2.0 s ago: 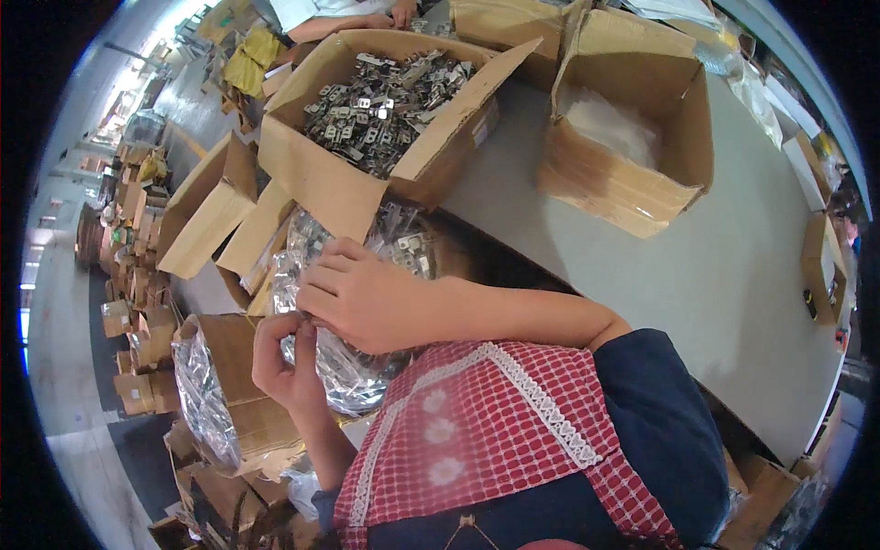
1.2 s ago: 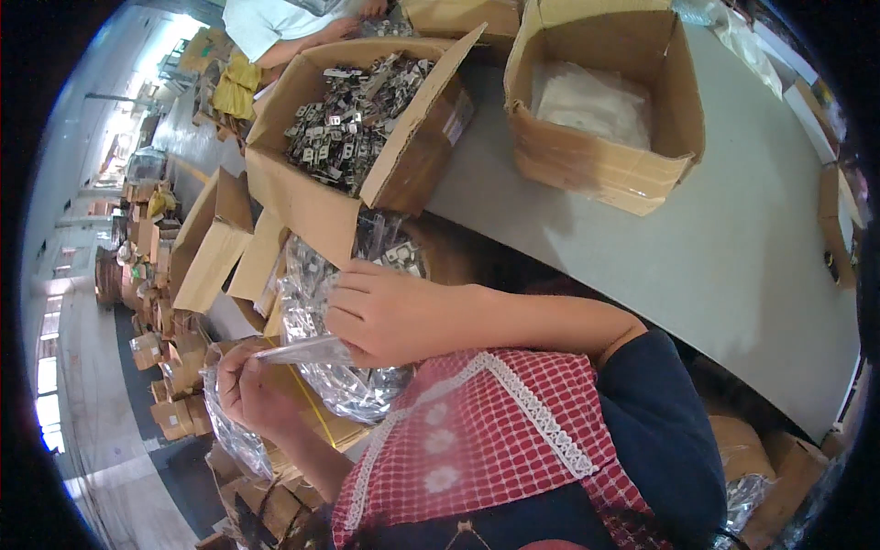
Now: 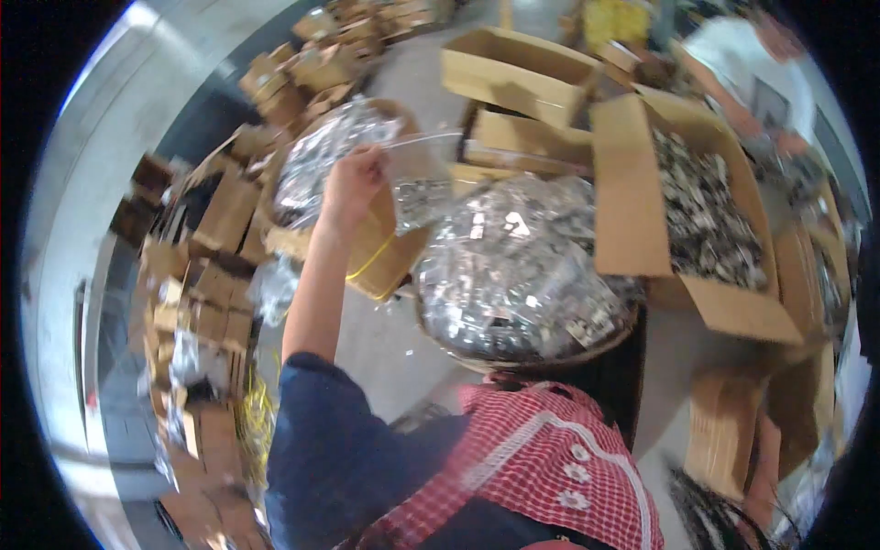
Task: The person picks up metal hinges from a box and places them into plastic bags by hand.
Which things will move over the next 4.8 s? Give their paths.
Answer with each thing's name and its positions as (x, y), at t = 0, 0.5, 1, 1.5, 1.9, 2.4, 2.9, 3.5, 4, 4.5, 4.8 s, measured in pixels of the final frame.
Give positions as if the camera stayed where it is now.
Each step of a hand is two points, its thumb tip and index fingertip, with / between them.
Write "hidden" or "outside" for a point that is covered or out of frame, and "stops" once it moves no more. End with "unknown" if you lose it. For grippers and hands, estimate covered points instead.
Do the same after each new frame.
clear zip bag of hinges: (422, 181) (282, 148) hidden hidden hidden hidden hidden hidden hidden hidden hidden
clear plastic zip bag: hidden hidden (646, 309) (587, 311) (590, 292) (588, 284) (584, 305) (588, 326) (576, 251) (598, 178) (572, 184)
left hand: (375, 146)/(379, 147) (279, 146)/(277, 144) (638, 314)/(649, 260) (610, 275)/(619, 275) (582, 243)/(592, 241) (597, 277)/(616, 229) (602, 274)/(609, 258) (592, 299)/(587, 314) (582, 283)/(582, 280) (602, 231)/(595, 217) (557, 206)/(553, 191)
right hand: (768, 383)/(768, 377) (802, 371)/(800, 360) (687, 294)/(688, 275) (624, 296)/(641, 252) (647, 300)/(644, 285) (628, 306)/(627, 284) (605, 325)/(608, 305) (594, 320)/(588, 322) (610, 285)/(611, 252) (629, 202)/(641, 166) (653, 221)/(649, 193)

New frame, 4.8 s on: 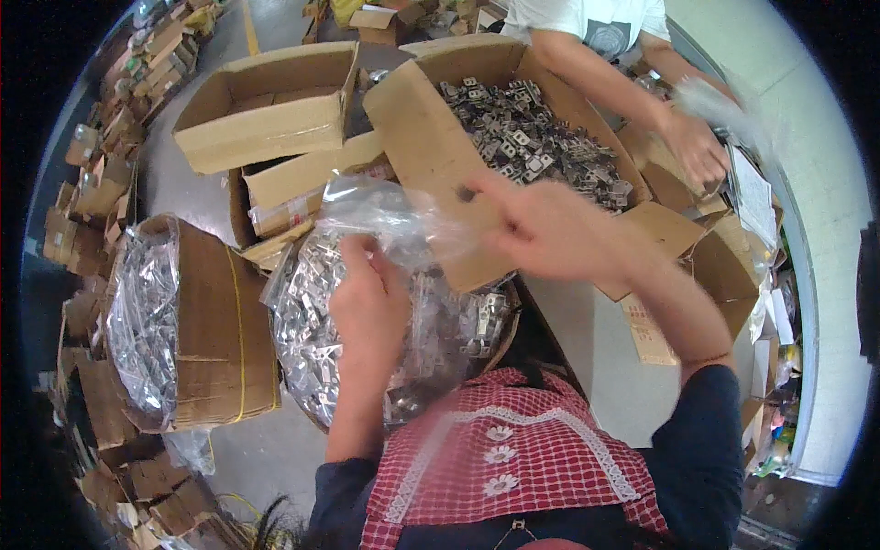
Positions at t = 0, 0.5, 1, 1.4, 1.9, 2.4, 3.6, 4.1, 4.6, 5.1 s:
clear plastic zip bag: (385, 220) (365, 246) (376, 268) (416, 305) (422, 321) (414, 317) (408, 316) (404, 323) (413, 334) (400, 315)
metal hinge: hidden (537, 168) (465, 204) (449, 317) (431, 325) hidden hidden hidden hidden hidden
metal hinge: hidden hidden hidden hidden hidden hidden hidden (526, 114) (464, 343) (409, 319)
left hand: (381, 257)/(369, 241) (355, 294)/(355, 262) (362, 303)/(357, 285) (416, 319)/(410, 312) (409, 336)/(397, 323) (413, 344)/(405, 348) (412, 357)/(400, 361) (416, 359)/(401, 363) (414, 360)/(401, 366) (418, 344)/(407, 348)
right hand: (506, 224)/(485, 189) (543, 164)/(557, 164) (523, 207)/(526, 197) (489, 338)/(481, 331) (440, 325)/(448, 313) (439, 324)/(448, 326) (507, 145)/(500, 129) (535, 119)/(538, 108) (494, 321)/(488, 303) (413, 316)/(411, 301)

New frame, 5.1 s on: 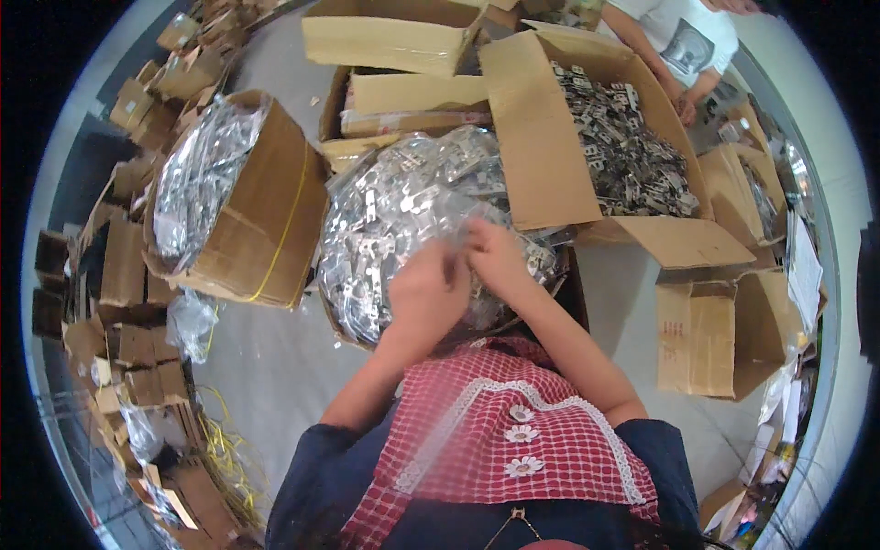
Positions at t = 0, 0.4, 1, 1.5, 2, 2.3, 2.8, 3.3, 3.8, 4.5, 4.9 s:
clear plastic zip bag: (454, 231) (450, 244) (464, 251) (426, 113) (468, 230) (469, 236) (460, 232) (458, 253) (458, 260) (468, 256) (469, 261)
metal hinge: hidden hidden hidden hidden hidden hidden (597, 88) (501, 253) (460, 274) hidden hidden
left hand: (462, 261)/(451, 260) (454, 288)/(443, 285) (452, 273)/(445, 271) (362, 62)/(351, 73) (443, 277)/(434, 273) (436, 281)/(430, 278) (437, 276)/(428, 271) (447, 274)/(437, 271) (449, 284)/(445, 289) (452, 288)/(455, 294) (454, 288)/(453, 297)
right hand: (465, 240)/(467, 227) (463, 253)/(465, 251) (462, 262)/(460, 257) (501, 66)/(498, 55) (632, 149)/(634, 145) (595, 126)/(602, 126) (604, 77)/(609, 86) (536, 255)/(540, 266) (478, 275)/(472, 266) (462, 280)/(457, 287) (467, 275)/(469, 285)

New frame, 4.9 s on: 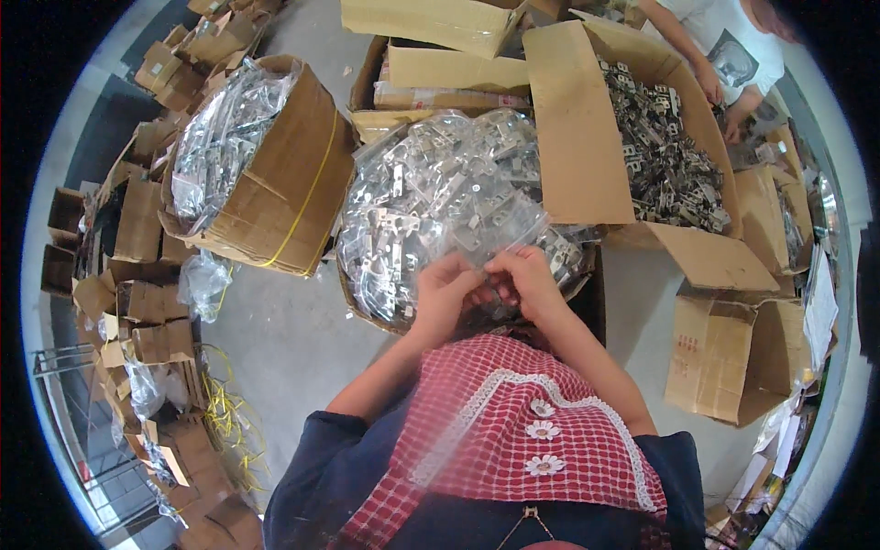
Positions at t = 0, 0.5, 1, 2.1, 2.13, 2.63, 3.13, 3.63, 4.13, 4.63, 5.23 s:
clear plastic zip bag: (495, 247) (488, 253) (479, 237) (255, 91) (246, 99) hidden hidden hidden hidden hidden hidden
clear plastic zip bag: hidden hidden hidden hidden hidden hidden hidden (765, 333) (632, 175) (567, 200) (548, 260)
left hand: (476, 274)/(474, 283) (464, 279)/(463, 289) (467, 276)/(467, 286) (227, 52)/(236, 59) (214, 70)/(225, 77) (281, 90)/(289, 91) (356, 101)/(367, 98) (600, 242)/(624, 189) (596, 211)/(647, 211) (545, 247)/(592, 242) (573, 278)/(558, 292)
right hand: (491, 262)/(492, 272) (496, 260)/(497, 267) (511, 238)/(513, 248) (764, 346)/(764, 338) (781, 337)/(778, 334) (697, 357)/(699, 353) (706, 340)/(707, 334) (768, 333)/(770, 283) (683, 287)/(682, 257) (617, 253)/(602, 246) (569, 301)/(563, 302)

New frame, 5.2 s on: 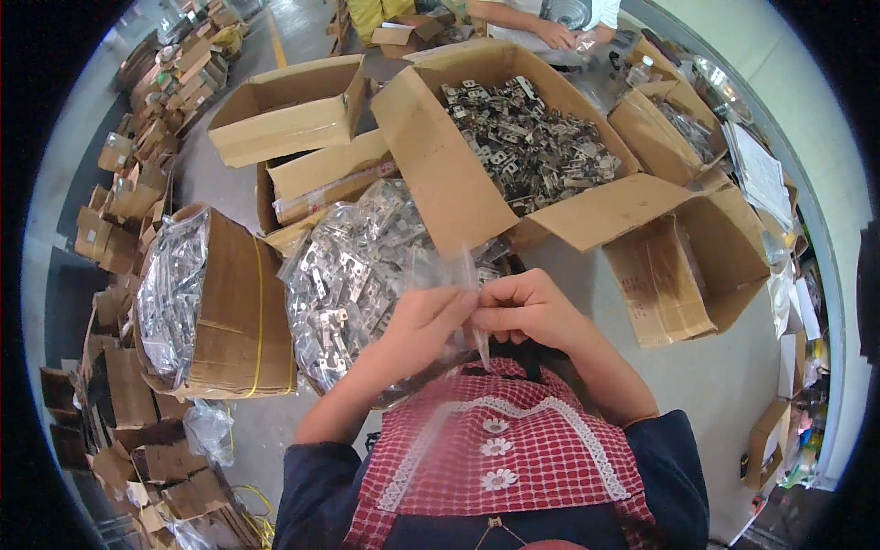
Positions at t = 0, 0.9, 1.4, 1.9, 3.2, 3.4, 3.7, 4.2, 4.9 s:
clear plastic zip bag: (447, 296) (411, 215) (378, 237) (363, 256) (400, 272) (413, 285) (405, 264) (399, 277) (403, 284)
metal hinge: hidden hidden (594, 158) (544, 148) (402, 276) hidden hidden hidden hidden
metal hinge: hidden hidden hidden hidden hidden hidden hidden (464, 232) (424, 269)
left hand: (475, 300)/(474, 317) (425, 262)/(410, 254) (350, 284)/(349, 265) (349, 282)/(336, 284) (404, 299)/(392, 293) (387, 306)/(378, 301) (403, 305)/(393, 303) (398, 305)/(382, 310) (407, 307)/(395, 307)
right hand: (478, 322)/(477, 324) (477, 210)/(473, 191) (606, 164)/(616, 155) (565, 162)/(578, 156) (417, 286)/(409, 275) (467, 276)/(466, 263) (551, 168)/(552, 161) (498, 208)/(507, 223) (441, 272)/(436, 289)

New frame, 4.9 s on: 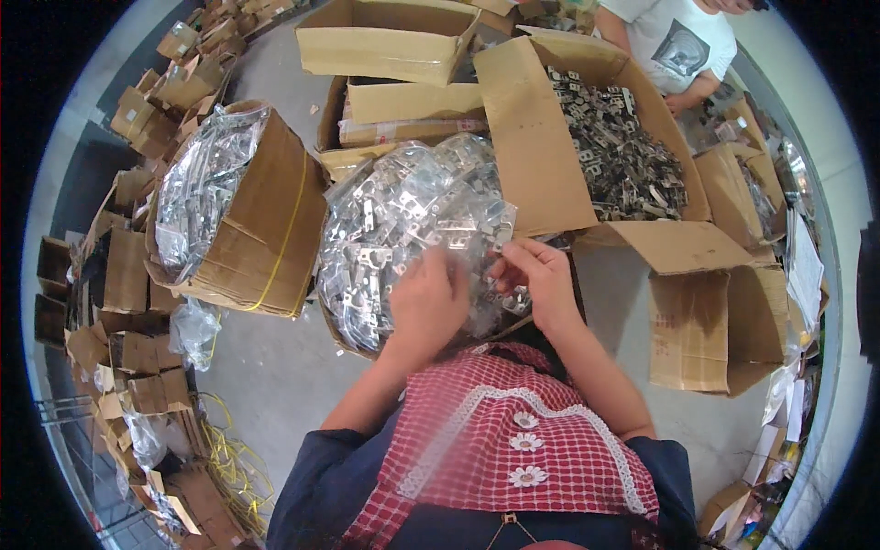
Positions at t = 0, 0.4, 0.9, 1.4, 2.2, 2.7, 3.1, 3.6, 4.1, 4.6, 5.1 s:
clear plastic zip bag: (465, 245) (467, 241) (470, 243) (442, 212) (427, 205) (420, 228) (402, 104) (468, 275) (487, 264) (472, 262) (462, 256)
metal hinge: (492, 236) (463, 228) (470, 229) hidden hidden hidden hidden hidden hidden hidden hidden
left hand: (460, 269)/(449, 265) (459, 274)/(458, 266) (450, 261)/(440, 256) (417, 180)/(414, 184) (411, 197)/(402, 194) (388, 220)/(379, 219) (352, 53)/(336, 63) (458, 313)/(448, 304) (470, 309)/(458, 298) (458, 305)/(447, 299) (448, 299)/(436, 295)
right hand: (508, 246)/(497, 261) (499, 228)/(496, 243) (492, 236)/(507, 216) (460, 200)/(469, 192) (462, 200)/(462, 189) (452, 231)/(450, 204) (473, 69)/(470, 63) (523, 293)/(512, 273) (642, 165)/(643, 159) (629, 169)/(630, 162) (635, 138)/(635, 133)

